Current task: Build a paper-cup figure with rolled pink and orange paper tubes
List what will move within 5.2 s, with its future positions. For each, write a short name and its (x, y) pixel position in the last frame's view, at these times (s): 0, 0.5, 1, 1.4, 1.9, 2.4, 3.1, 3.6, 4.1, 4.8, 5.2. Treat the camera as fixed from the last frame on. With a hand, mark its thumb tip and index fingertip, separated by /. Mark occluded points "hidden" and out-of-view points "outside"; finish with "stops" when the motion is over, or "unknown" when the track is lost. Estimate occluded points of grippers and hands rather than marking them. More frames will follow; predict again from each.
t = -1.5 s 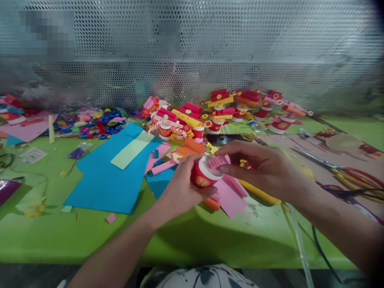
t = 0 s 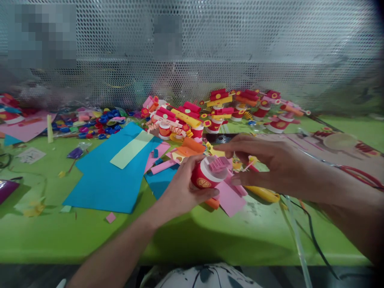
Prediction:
red and white paper cup: (208, 174) (207, 173) (205, 173) (203, 171) (197, 164) (199, 164) (208, 171) (206, 171) (208, 175) stops
pink folded paper spring: (218, 165) (214, 168) (209, 169) (208, 169) (197, 153) (193, 149) (212, 159) (201, 146) (218, 162) (223, 167) (218, 162)
left hand: (222, 192)/(208, 160) (222, 192)/(207, 162) (217, 189)/(203, 162) (215, 186)/(201, 161) (215, 182)/(195, 155) (211, 187)/(197, 154) (219, 184)/(208, 154) (208, 173)/(205, 159) (219, 186)/(208, 158) (224, 194)/(212, 160) (223, 189)/(211, 159)
right hand: (228, 174)/(215, 151) (219, 156)/(208, 148) (209, 161)/(204, 153) (207, 161)/(198, 158) (222, 141)/(198, 147) (208, 184)/(198, 158) (233, 168)/(219, 148) (228, 148)/(215, 143) (226, 163)/(213, 150) (225, 169)/(213, 160) (230, 165)/(217, 154)

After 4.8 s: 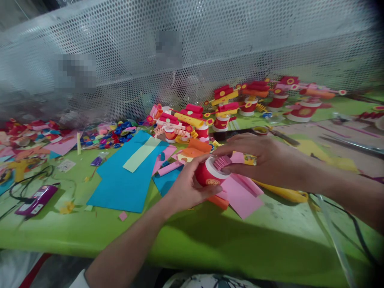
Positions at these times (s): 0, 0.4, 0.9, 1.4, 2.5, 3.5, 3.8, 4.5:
red and white paper cup: (211, 172) (211, 171) (207, 171) (211, 169) (210, 168) (196, 163) (199, 169) (196, 173)
pink folded paper spring: (222, 162) (218, 158) (215, 165) (203, 156) (204, 158) (192, 145) (197, 150) (193, 151)
left hand: (226, 190)/(213, 157) (224, 185)/(212, 156) (220, 185)/(209, 153) (215, 182)/(204, 154) (221, 182)/(203, 156) (205, 170)/(194, 142) (206, 177)/(200, 151) (195, 176)/(198, 157)
right hand: (224, 164)/(211, 156) (228, 159)/(215, 150) (214, 161)/(213, 162) (230, 143)/(214, 139) (218, 180)/(215, 165) (282, 237)/(274, 224) (253, 225)/(250, 207) (276, 216)/(267, 206)

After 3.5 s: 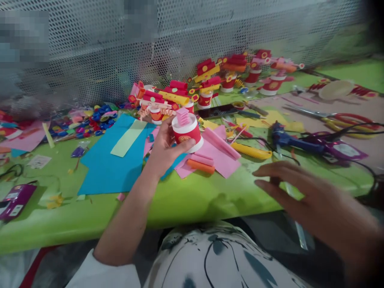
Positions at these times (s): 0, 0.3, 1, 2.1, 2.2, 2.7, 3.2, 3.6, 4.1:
red and white paper cup: (187, 134) (190, 140) (188, 144) (182, 143) (181, 143) (183, 147) (195, 152) (199, 154) (182, 141)
pink folded paper spring: (182, 118) (188, 122) (183, 123) (180, 122) (181, 123) (185, 132) (193, 141) (197, 143) (178, 127)
joined pink and orange paper tubes: (201, 164) (201, 164) (201, 164) (211, 130) (213, 127) (201, 139) (201, 135) stops
left hand: (197, 139)/(184, 115) (198, 145)/(190, 123) (188, 147)/(189, 129) (185, 143)/(182, 125) (185, 144)/(182, 125) (191, 153)/(187, 130) (205, 158)/(197, 137) (209, 161)/(202, 141) (194, 144)/(185, 127)
right hand: (257, 181)/(251, 174) (236, 178)/(233, 167) (253, 167)/(246, 163) (214, 137)/(210, 122) (211, 135)/(207, 118) (197, 144)/(189, 130) (243, 127)/(233, 125) (322, 140)/(314, 135) (294, 143)/(288, 134)

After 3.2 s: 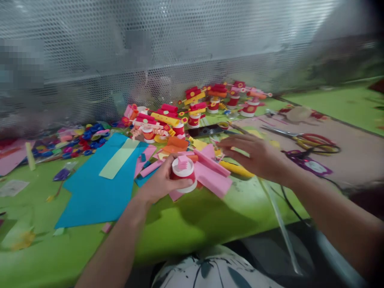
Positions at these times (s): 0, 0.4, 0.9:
red and white paper cup: (184, 174) (188, 176) (172, 164)
pink folded paper spring: (182, 163) (186, 166) (168, 150)
left hand: (194, 182)/(186, 159) (198, 184)/(191, 163) (183, 168)/(174, 150)
right hand: (226, 150)/(218, 148) (293, 160)/(286, 156) (272, 162)/(267, 153)

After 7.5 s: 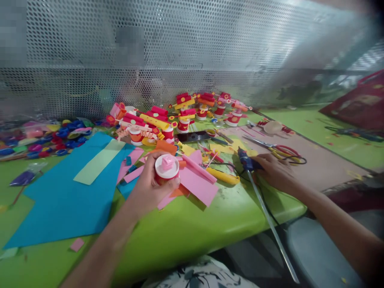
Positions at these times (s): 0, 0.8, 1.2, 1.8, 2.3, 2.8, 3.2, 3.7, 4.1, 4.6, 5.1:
red and white paper cup: (167, 170) (107, 168) (114, 171) (120, 180) (171, 189) (172, 191) (166, 198) (164, 197) (167, 194) (172, 197) (171, 197)
pink folded paper spring: (167, 163) (97, 152) (106, 154) (114, 161) (171, 182) (173, 184) (169, 188) (168, 188) (170, 187) (172, 188) (173, 189)
rolled pink paper tube: (134, 174) hidden hidden (139, 139) (172, 158) (181, 171) (180, 171) (175, 173) (176, 173) (180, 175) (179, 179)
left hand: (180, 177)/(168, 158) (118, 167)/(110, 147) (120, 171)/(115, 150) (127, 182)/(125, 157) (182, 203)/(172, 174) (184, 205)/(173, 171) (168, 184)/(159, 161) (164, 181)/(161, 168) (177, 202)/(163, 161) (181, 197)/(171, 167) (172, 198)/(165, 163)

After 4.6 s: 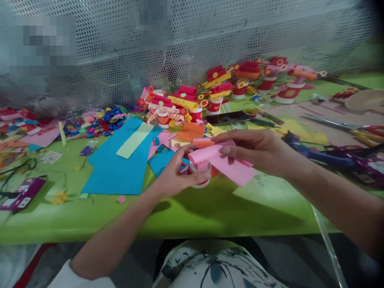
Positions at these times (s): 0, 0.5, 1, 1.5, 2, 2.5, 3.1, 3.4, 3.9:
rolled pink paper tube: (211, 152) (209, 156) (207, 156) (208, 156) (204, 157) (208, 153) (206, 155) stops
left hand: (211, 175)/(200, 147) (201, 175)/(194, 142) (187, 156)/(189, 137) (186, 155)/(191, 137) (177, 150)/(190, 136) (190, 160)/(192, 151) (180, 153)/(189, 153) (184, 156)/(191, 155) (184, 158)/(192, 156)
right hand: (219, 151)/(212, 143) (218, 158)/(212, 148) (216, 160)/(209, 149) (218, 161)/(210, 148) (221, 155)/(209, 147) (224, 157)/(209, 146) (230, 150)/(216, 143) (227, 155)/(215, 146) (230, 147)/(216, 145)

